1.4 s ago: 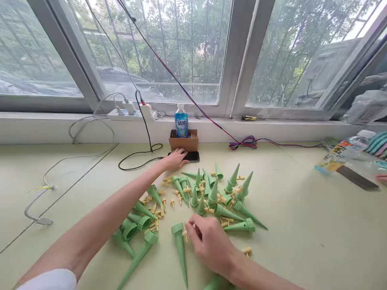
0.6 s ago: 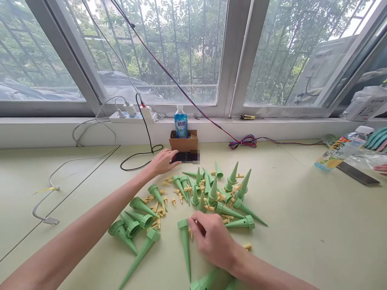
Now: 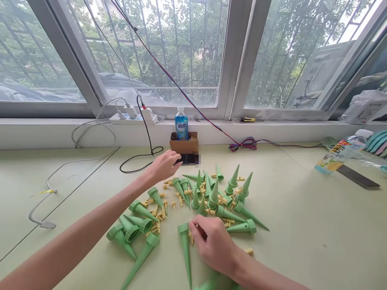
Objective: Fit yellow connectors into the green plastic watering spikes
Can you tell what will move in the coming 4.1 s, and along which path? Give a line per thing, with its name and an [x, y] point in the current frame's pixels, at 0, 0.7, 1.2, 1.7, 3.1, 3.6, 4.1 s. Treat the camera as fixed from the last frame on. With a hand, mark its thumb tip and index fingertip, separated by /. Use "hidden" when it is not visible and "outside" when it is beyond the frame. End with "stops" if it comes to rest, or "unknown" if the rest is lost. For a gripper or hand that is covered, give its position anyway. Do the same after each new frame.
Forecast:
black smartphone: [187, 159] [183, 165] stops
green plastic watering spike: [185, 246] [188, 237] [178, 222] [180, 224] [177, 226] [178, 222] [184, 223]
left hand: [182, 163]/[181, 162] [174, 242]/[197, 232] [185, 221]/[188, 219] [187, 221]/[189, 220] [187, 222]/[186, 226] [187, 220]/[187, 222] [191, 222]/[193, 211]
right hand: [192, 226]/[197, 238] [195, 217]/[198, 229] [193, 216]/[190, 212] [197, 216]/[194, 218] [194, 222]/[195, 224] [192, 220]/[192, 218] [194, 219]/[191, 207]

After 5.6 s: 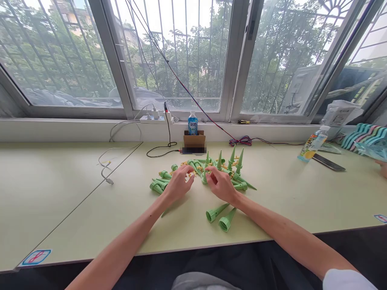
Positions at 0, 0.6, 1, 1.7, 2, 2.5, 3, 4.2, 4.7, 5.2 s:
green plastic watering spike: hidden hidden hidden [198, 170] [197, 174] [197, 175] [192, 177] [196, 179] [198, 186] [194, 177]
left hand: [193, 175]/[195, 174] [191, 170]/[195, 165] [192, 167]/[199, 163] [198, 173]/[200, 171] [199, 175]/[197, 174] [199, 174]/[199, 174] [194, 174]/[194, 174] [192, 178]/[195, 174] [198, 176]/[198, 177] [194, 168]/[194, 170]
right hand: [207, 176]/[204, 171] [202, 185]/[199, 183] [202, 184]/[200, 183] [202, 184]/[199, 183] [203, 185]/[200, 184] [203, 185]/[200, 184] [203, 185]/[200, 185] stops

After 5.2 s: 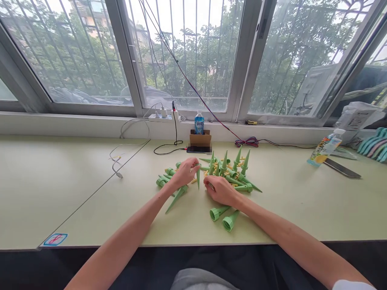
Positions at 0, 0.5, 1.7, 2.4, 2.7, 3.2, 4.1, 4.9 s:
green plastic watering spike: [198, 175] [194, 167] [196, 175] [200, 177] [199, 177] [200, 178] [203, 180] [203, 184]
small yellow connector: hidden hidden [204, 175] [207, 173] [207, 173] [207, 173] [211, 171] [210, 173]
left hand: [199, 166]/[199, 168] [195, 158]/[194, 159] [203, 162]/[202, 167] [205, 163]/[202, 170] [205, 164]/[202, 171] [206, 164]/[203, 172] [212, 174]/[206, 174] [214, 176]/[206, 177]
right hand: [208, 185]/[204, 186] [198, 192]/[193, 185] [206, 182]/[201, 184] [210, 175]/[206, 178] stops

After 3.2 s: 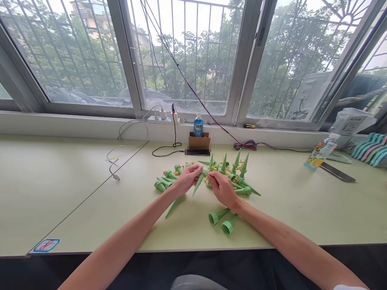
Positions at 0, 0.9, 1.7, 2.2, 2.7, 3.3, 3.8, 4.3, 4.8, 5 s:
green plastic watering spike: [199, 181] [202, 183] [202, 187] [200, 184] [203, 184] [203, 184] [205, 182] [206, 178] [205, 175] [205, 174]
left hand: [205, 166]/[202, 175] [212, 177]/[206, 177] [214, 179]/[206, 180] [211, 174]/[202, 177] [211, 175]/[206, 177] [210, 176]/[207, 177] [211, 173]/[206, 176] [204, 163]/[203, 168] [202, 163]/[201, 188] [204, 165]/[202, 188]

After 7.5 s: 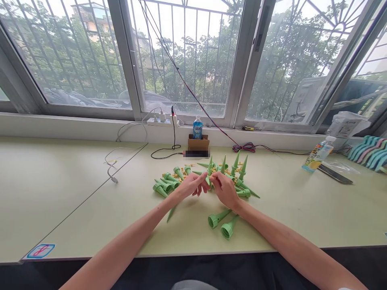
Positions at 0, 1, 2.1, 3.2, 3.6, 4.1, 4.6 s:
left hand: [208, 173]/[209, 192] [208, 182]/[205, 186] [208, 177]/[201, 182] [207, 173]/[202, 181] [207, 173]/[200, 181] [208, 174]/[199, 182] [208, 176]/[203, 181]

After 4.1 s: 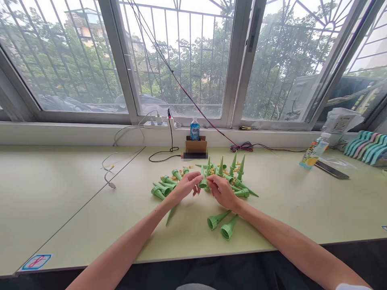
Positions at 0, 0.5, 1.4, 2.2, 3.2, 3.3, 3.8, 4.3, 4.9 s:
green plastic watering spike: [203, 177] [204, 174] [207, 173] [204, 171] [204, 179] [203, 179] [205, 184] [202, 187] [200, 186]
left hand: [206, 176]/[197, 184] [206, 178]/[202, 182] [205, 180]/[211, 178] [205, 175]/[209, 175] [206, 174]/[202, 181] [205, 175]/[203, 181] [207, 178]/[206, 177] [207, 183]/[206, 175] [209, 181]/[206, 174]

